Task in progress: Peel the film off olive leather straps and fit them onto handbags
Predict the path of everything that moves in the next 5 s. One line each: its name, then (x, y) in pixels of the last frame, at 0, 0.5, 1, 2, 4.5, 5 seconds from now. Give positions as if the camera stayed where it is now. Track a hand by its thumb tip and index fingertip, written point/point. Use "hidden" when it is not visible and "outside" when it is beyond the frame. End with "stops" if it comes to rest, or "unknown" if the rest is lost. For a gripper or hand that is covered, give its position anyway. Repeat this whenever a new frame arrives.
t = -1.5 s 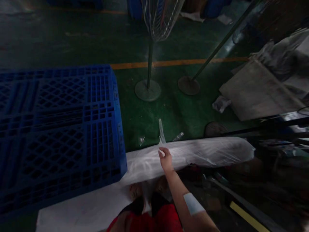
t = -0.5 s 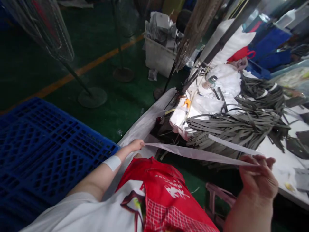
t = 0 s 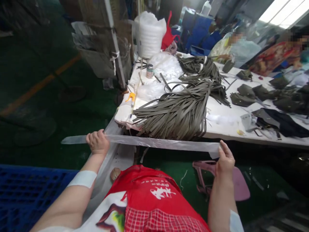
long translucent white strip: (157, 144) (184, 143) (192, 138) (174, 113) (175, 90) (168, 98)
large bundle of olive leather straps: (181, 111) (181, 111) (181, 111) (181, 111) (188, 104) (189, 104)
left hand: (105, 134)/(103, 131) (137, 122)/(134, 118) (148, 111)/(145, 106) (197, 121)/(198, 133) unknown
right hand: (218, 148)/(221, 143) (229, 160)/(232, 155) (224, 160)/(225, 156) (208, 126)/(204, 128) (203, 103)/(200, 105) unknown

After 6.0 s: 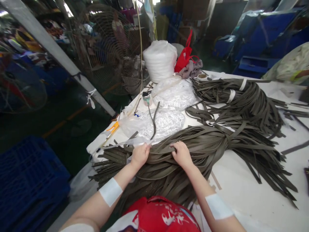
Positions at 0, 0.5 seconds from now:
long translucent white strip: (135, 143) (121, 164)
single olive leather strap: (162, 149) (169, 146)
left hand: (148, 145)/(148, 148) (134, 133)/(134, 138)
right hand: (172, 150)/(172, 145) (208, 149)/(211, 149)

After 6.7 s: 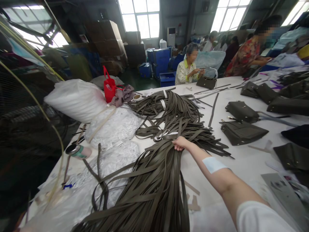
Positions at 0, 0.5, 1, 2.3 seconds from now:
single olive leather strap: (176, 164) (188, 175) (202, 186) (189, 190)

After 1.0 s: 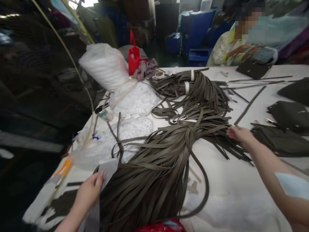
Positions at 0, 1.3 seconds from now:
long translucent white strip: (104, 177) (120, 201)
single olive leather strap: (205, 177) (191, 176)
left hand: (103, 175)/(104, 182) (126, 177)/(124, 175)
right hand: (230, 128)/(225, 129) (189, 186)/(188, 184)

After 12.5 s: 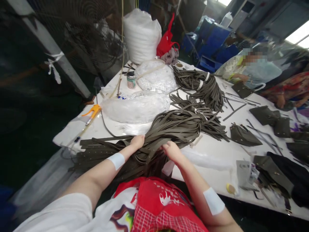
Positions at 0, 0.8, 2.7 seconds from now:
long translucent white strip: (140, 137) (132, 133) (163, 147)
large bundle of olive leather straps: (159, 139) (157, 142) (173, 130)
left hand: (146, 140)/(144, 139) (133, 126)/(133, 130) (160, 139)/(155, 146)
right hand: (160, 148)/(158, 151) (166, 156)/(167, 149) (169, 139)/(168, 138)

